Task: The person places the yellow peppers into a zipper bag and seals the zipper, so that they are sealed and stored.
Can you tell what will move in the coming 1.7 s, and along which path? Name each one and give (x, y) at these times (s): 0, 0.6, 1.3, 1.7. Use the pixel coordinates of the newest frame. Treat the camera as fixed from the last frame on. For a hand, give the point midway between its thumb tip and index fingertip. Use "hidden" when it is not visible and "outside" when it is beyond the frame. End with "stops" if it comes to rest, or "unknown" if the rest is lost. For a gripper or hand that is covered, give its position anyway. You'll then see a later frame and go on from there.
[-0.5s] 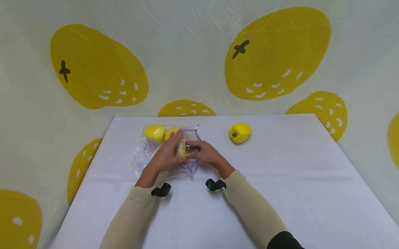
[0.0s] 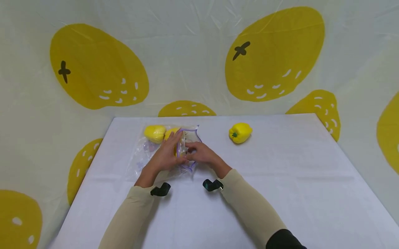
right hand: (185, 153) (198, 144) (214, 135) (224, 131)

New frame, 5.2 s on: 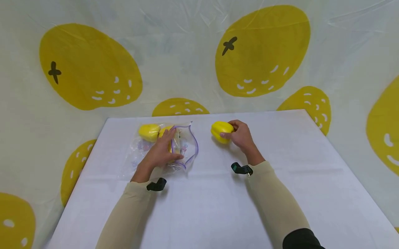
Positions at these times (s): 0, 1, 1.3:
yellow bell pepper: (223, 132) (217, 138) (214, 140)
right hand: (229, 128) (222, 134) (219, 136)

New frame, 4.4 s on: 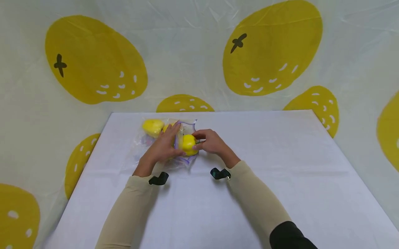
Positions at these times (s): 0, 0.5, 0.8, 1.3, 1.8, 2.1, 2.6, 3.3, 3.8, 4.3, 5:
yellow bell pepper: (188, 145) (185, 145) (183, 145) (180, 146) (178, 148) (176, 148) (173, 151) (167, 154) (171, 155) stops
right hand: (195, 142) (192, 142) (189, 142) (188, 143) (186, 145) (186, 146) (184, 147) (184, 151) (201, 125) (198, 124) (198, 122)

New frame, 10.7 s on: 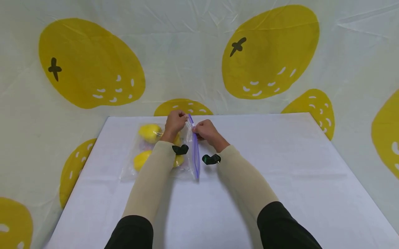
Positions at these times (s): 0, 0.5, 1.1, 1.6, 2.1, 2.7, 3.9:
right hand: (196, 129) (195, 127) (195, 129) (195, 130) (195, 133) (199, 139) (198, 132)

